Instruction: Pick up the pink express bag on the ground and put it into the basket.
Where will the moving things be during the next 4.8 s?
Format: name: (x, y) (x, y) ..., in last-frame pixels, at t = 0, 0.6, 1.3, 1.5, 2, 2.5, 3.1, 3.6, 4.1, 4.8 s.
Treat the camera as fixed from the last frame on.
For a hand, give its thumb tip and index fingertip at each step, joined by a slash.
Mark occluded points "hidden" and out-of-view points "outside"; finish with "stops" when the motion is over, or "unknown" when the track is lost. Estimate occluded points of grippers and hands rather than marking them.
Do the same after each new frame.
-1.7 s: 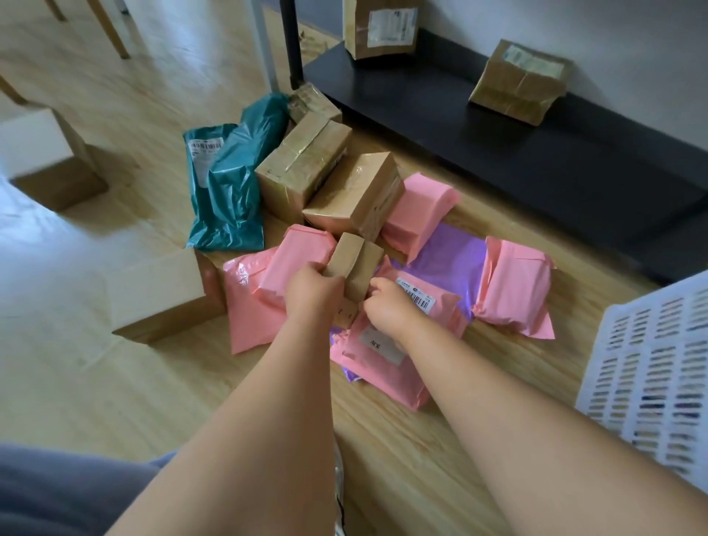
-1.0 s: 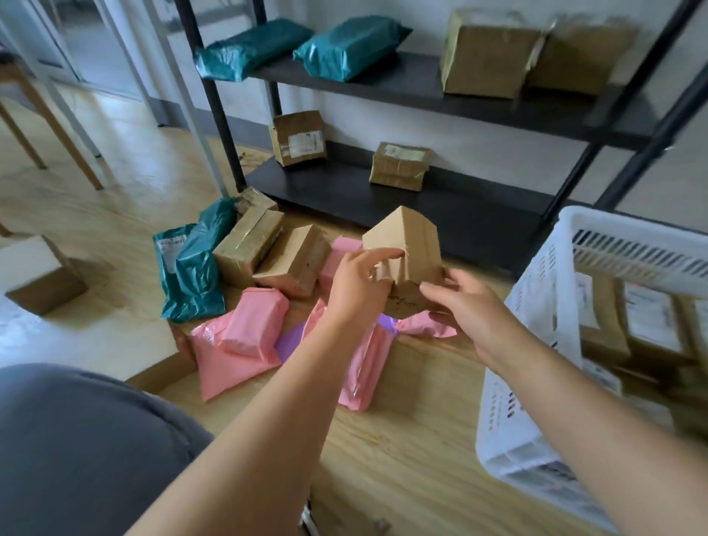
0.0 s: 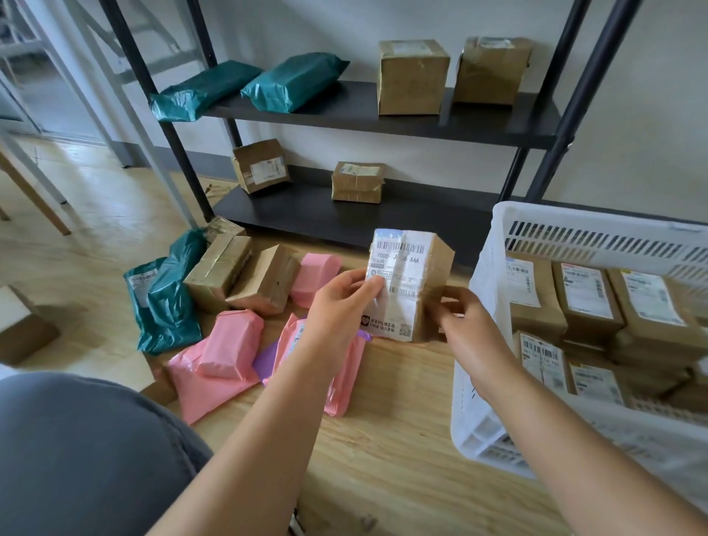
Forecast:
small cardboard box with white label: (407, 284) (560, 232) (618, 368) (603, 371) (578, 372) (575, 366) stops
left hand: (378, 277)/(383, 273) (528, 235)/(523, 221) (535, 373)/(530, 375) (529, 369)/(528, 374) (535, 369)/(543, 374) (551, 333)/(568, 329) (315, 286)/(313, 276) (230, 297)/(231, 302) (224, 294)/(224, 307) (237, 264)/(236, 273)
right hand: (427, 297)/(430, 287) (566, 229)/(555, 232) (623, 359)/(608, 372) (610, 364)/(597, 377) (581, 391)/(575, 386) (600, 344)/(604, 340) (414, 290)/(404, 289) (295, 301)/(293, 297) (263, 291)/(274, 279) (270, 261)/(282, 259)

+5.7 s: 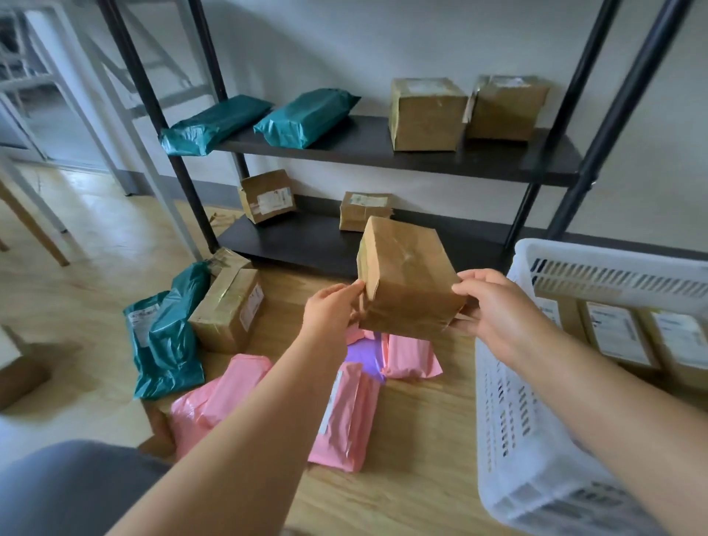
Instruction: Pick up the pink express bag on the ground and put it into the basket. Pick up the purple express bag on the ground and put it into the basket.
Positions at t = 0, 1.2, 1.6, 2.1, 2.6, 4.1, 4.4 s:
taped cardboard box with yellow-marked label: (407, 277) (450, 308) (445, 298) (611, 269) outside outside outside
left hand: (366, 283)/(363, 291) (419, 316)/(425, 325) (431, 298)/(408, 291) (593, 281)/(574, 253) outside/(696, 363) outside (698, 440)/(690, 441)
right hand: (453, 292)/(450, 282) (505, 319)/(481, 328) (496, 305)/(490, 318) (635, 274)/(614, 273) outside outside outside

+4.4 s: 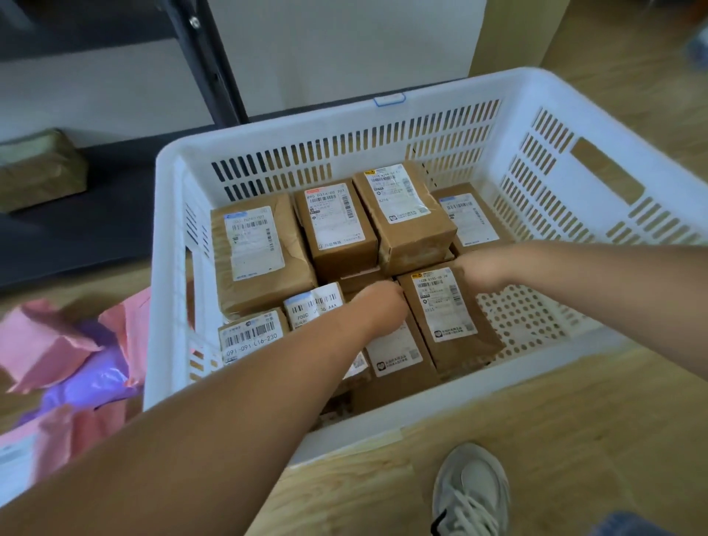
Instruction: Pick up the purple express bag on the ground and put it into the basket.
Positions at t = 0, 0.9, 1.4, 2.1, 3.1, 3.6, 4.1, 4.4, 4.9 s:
pink express bag with white label: (31, 455) (31, 455) (31, 455) (39, 466) outside (132, 231) (292, 338) (279, 343) (256, 347)
left hand: (397, 305)/(401, 303) outside outside outside outside (1, 316)/outside (228, 379)/(246, 366) (227, 388)/(236, 376) (97, 378)/(118, 324)
right hand: (468, 294)/(465, 290) outside (52, 523)/(77, 476) (46, 498)/(42, 499) outside (180, 289)/(191, 295) (330, 364)/(347, 373) (338, 366)/(316, 355) (253, 296)/(238, 281)

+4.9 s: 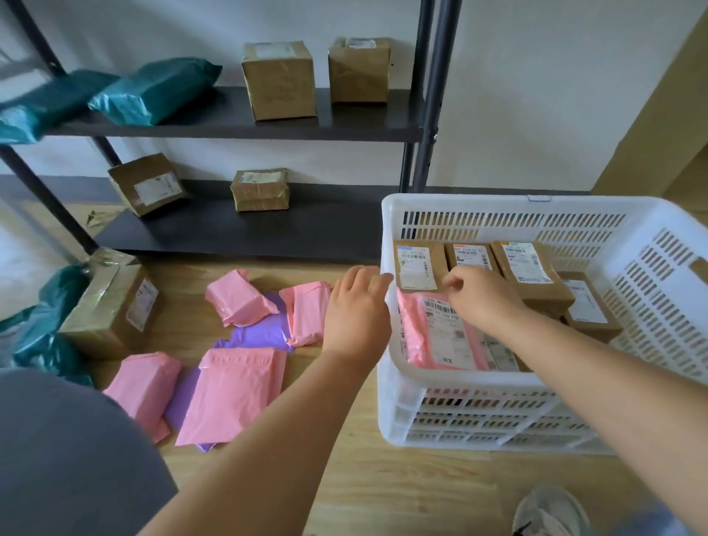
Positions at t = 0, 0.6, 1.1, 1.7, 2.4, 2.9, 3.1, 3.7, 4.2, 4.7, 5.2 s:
smooth cardboard box with blue-marked label: outside outside outside outside (42, 369) (208, 252) (261, 224) (369, 191) (474, 199) (531, 226) (537, 327)
left hand: (374, 304)/(387, 281) (130, 378)/(120, 355) outside outside outside (150, 259)/(141, 240) (205, 229)/(201, 228) (314, 181)/(306, 169) (436, 196)/(415, 168) (494, 246)/(482, 242) (514, 336)/(514, 337)
right hand: (455, 289)/(442, 280) (210, 327)/(197, 326) (54, 431)/(54, 419) (36, 470)/(31, 448) (94, 369)/(86, 341) (235, 249)/(247, 226) (293, 229)/(301, 199) (405, 172)/(405, 164) (536, 211)/(527, 155) (550, 233)/(546, 228) (558, 320)/(561, 320)

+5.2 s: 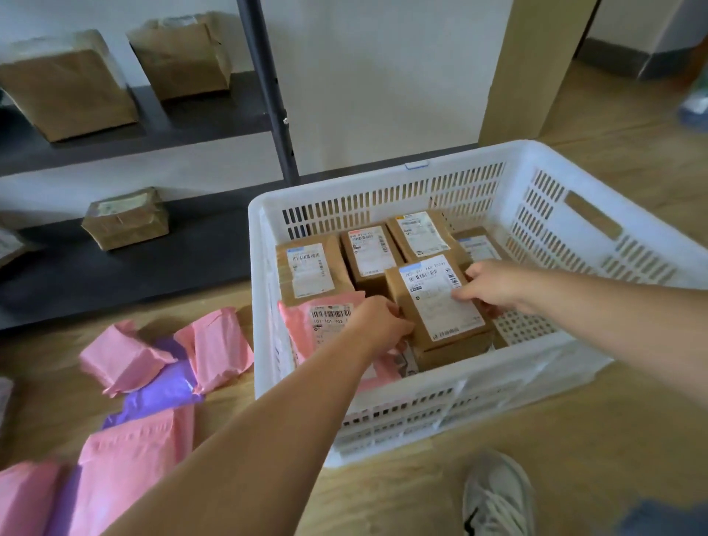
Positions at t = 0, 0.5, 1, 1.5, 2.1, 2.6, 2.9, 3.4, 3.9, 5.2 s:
smooth cardboard box with blue-marked label: (438, 306) (423, 328) (419, 321) stops
large taped cardboard box: outside outside outside outside outside outside outside (20, 334) (165, 403) (224, 469)
left hand: (411, 328)/(410, 329) (393, 327)/(399, 319) (292, 281)/(297, 252) outside outside outside outside outside (139, 438)/(121, 446) (198, 521)/(195, 534)
right hand: (452, 297)/(457, 294) (447, 340)/(439, 325) (377, 270)/(375, 247) (97, 330)/(87, 322) outside outside outside (3, 353)/(16, 342) (160, 425)/(173, 397) (234, 529)/(253, 494)

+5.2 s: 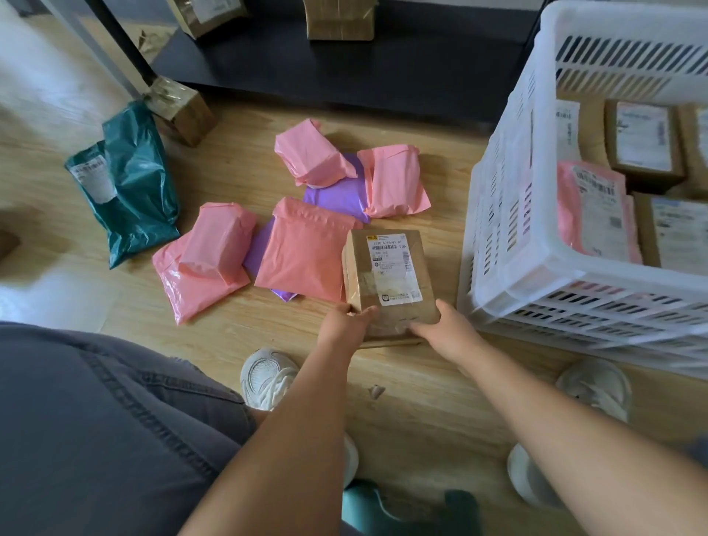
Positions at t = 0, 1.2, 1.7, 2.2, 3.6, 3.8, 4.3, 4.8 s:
large taped cardboard box: (389, 282) outside outside outside outside outside outside outside
left hand: (377, 306)/(364, 314) outside/(608, 5) outside outside outside outside outside outside
right hand: (406, 326)/(418, 311) outside outside outside outside outside outside outside

